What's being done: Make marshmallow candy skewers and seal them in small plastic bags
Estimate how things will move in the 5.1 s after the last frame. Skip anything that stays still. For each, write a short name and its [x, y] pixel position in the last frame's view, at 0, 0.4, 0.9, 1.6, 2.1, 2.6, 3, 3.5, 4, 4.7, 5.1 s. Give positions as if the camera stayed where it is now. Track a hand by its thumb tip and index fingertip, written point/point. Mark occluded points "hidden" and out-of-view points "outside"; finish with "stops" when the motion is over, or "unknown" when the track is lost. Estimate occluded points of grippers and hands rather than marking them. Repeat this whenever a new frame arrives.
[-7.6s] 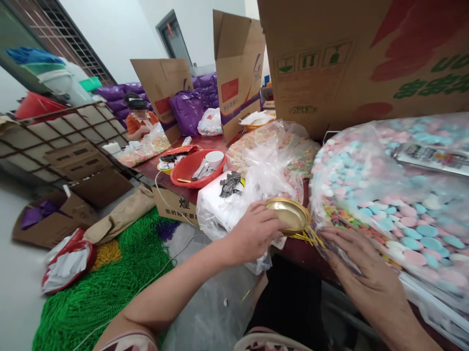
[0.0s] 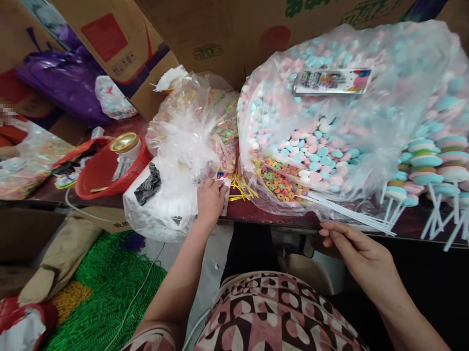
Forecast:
small printed clear plastic bag: [224, 185] [254, 198] [316, 227] [321, 229] [323, 208] [309, 201] [307, 197] [314, 206] [324, 225] [327, 217] [316, 183]
pastel marshmallow skewer: hidden hidden hidden hidden outside outside [411, 217] [388, 233] [375, 241] [352, 229] [349, 209]
left hand: [225, 186]/[224, 183] [253, 197]/[257, 195] [325, 226]/[317, 203] [340, 226]/[328, 225] [328, 194]/[325, 202] [316, 186]/[311, 197] [308, 184]/[306, 192] [312, 194]/[312, 202] [327, 212]/[326, 217] [323, 180]/[341, 180] [359, 186]/[354, 166]
right hand: [328, 229]/[321, 223] [317, 214]/[301, 213] [348, 219]/[343, 209] [365, 220]/[357, 228] [462, 188]/[456, 184] outside outside/[460, 269] outside [463, 277]/[464, 276] [424, 272]/[408, 274] [392, 254]/[370, 251]

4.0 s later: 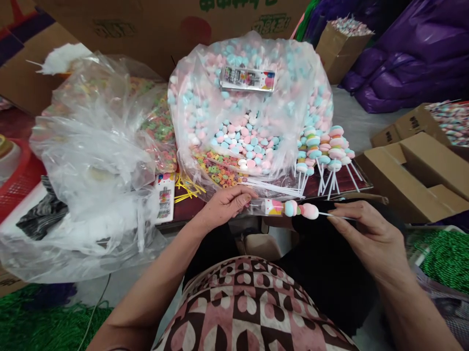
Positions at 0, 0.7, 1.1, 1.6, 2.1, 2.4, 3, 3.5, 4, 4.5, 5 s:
small printed clear plastic bag: [260, 207] [258, 199] [244, 170] [245, 169] [247, 176] [254, 183] [265, 175] [248, 178] [227, 185] [238, 183] [118, 183]
pastel marshmallow skewer: [290, 209] [277, 204] [264, 188] [259, 183] [252, 186] [257, 188] [266, 178] [250, 181] [227, 188] [236, 186] [120, 186]
left hand: [252, 194]/[256, 199] [238, 168]/[258, 166] [255, 168]/[261, 153] [260, 166]/[267, 165] [252, 170]/[262, 165] [272, 188]/[278, 186] [276, 195]/[280, 199] [260, 194]/[265, 201] [241, 201]/[252, 200] [233, 206]/[233, 210] [129, 196]/[144, 204]
right hand: [331, 217]/[331, 216] [315, 221]/[310, 226] [295, 215]/[286, 217] [281, 217]/[277, 210] [279, 216]/[269, 221] [276, 210]/[267, 217] [276, 211]/[275, 204] [268, 215]/[262, 197] [268, 199]/[263, 189] [224, 192]/[232, 178] [183, 199]/[187, 198]

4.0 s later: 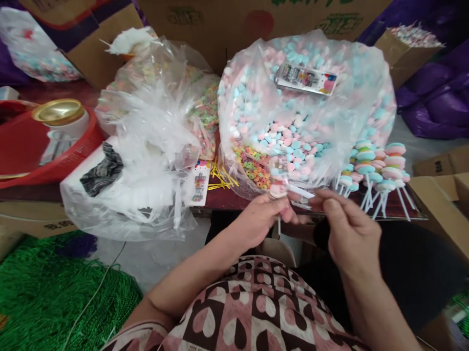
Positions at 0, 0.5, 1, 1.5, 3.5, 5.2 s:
small printed clear plastic bag: [278, 179] [290, 180] [175, 157] [175, 162] [252, 167] [294, 179]
pastel marshmallow skewer: [278, 183] [287, 182] [176, 161] [177, 165] [251, 171] [292, 183]
gold twist tie: hidden hidden hidden [225, 179] [252, 194] [290, 204]
left hand: [296, 198]/[302, 200] [278, 202]/[275, 207] [183, 171]/[192, 182] [184, 174]/[193, 183] unknown
right hand: [320, 202]/[313, 192] [276, 186]/[285, 174] [218, 186]/[220, 186] [228, 182]/[228, 179] [257, 193]/[253, 193] [302, 199]/[293, 201]

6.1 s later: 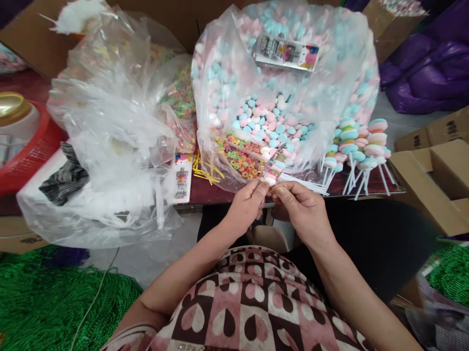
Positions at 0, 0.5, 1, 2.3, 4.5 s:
small printed clear plastic bag: [276, 164] [276, 166] [277, 167] [279, 164] [385, 286]
pastel marshmallow skewer: [274, 169] [275, 171] [275, 172] [277, 169] [385, 289]
gold twist tie: [270, 189] [269, 190] [267, 193] [274, 188] [401, 239]
right hand: [276, 189]/[273, 192] [275, 193]/[273, 194] [276, 196]/[273, 202] [281, 191]/[275, 190] [413, 239]/[410, 243]

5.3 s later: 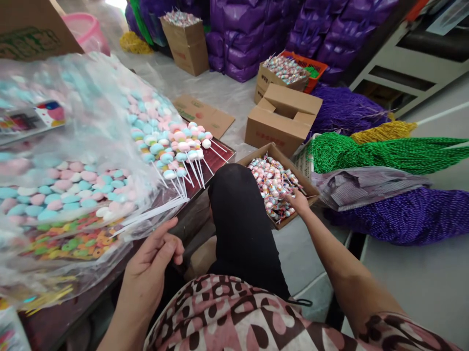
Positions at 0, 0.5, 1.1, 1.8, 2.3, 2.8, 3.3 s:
left hand: [175, 238]/[174, 219] [187, 233]/[186, 217] [184, 236]/[184, 220] [187, 229]/[187, 216] [186, 231]/[185, 219] [184, 233]/[183, 221] [182, 232]/[181, 221]
right hand: [288, 192]/[291, 190] [284, 201]/[287, 197] [290, 190]/[294, 185] [286, 200]/[279, 194] [270, 208]/[265, 202] [284, 207]/[280, 200] [263, 201]/[265, 197]

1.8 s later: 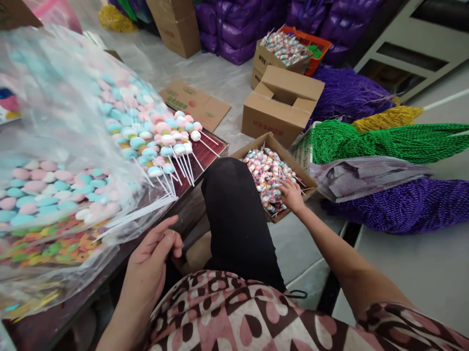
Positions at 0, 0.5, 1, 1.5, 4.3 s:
left hand: [174, 232]/[174, 218] [173, 235]/[173, 221] [170, 236]/[171, 222] [168, 236]/[168, 222] [160, 250]/[172, 234]
right hand: [283, 193]/[276, 187] [267, 202]/[261, 196] [281, 200]/[277, 194] [259, 194]/[262, 191] unknown

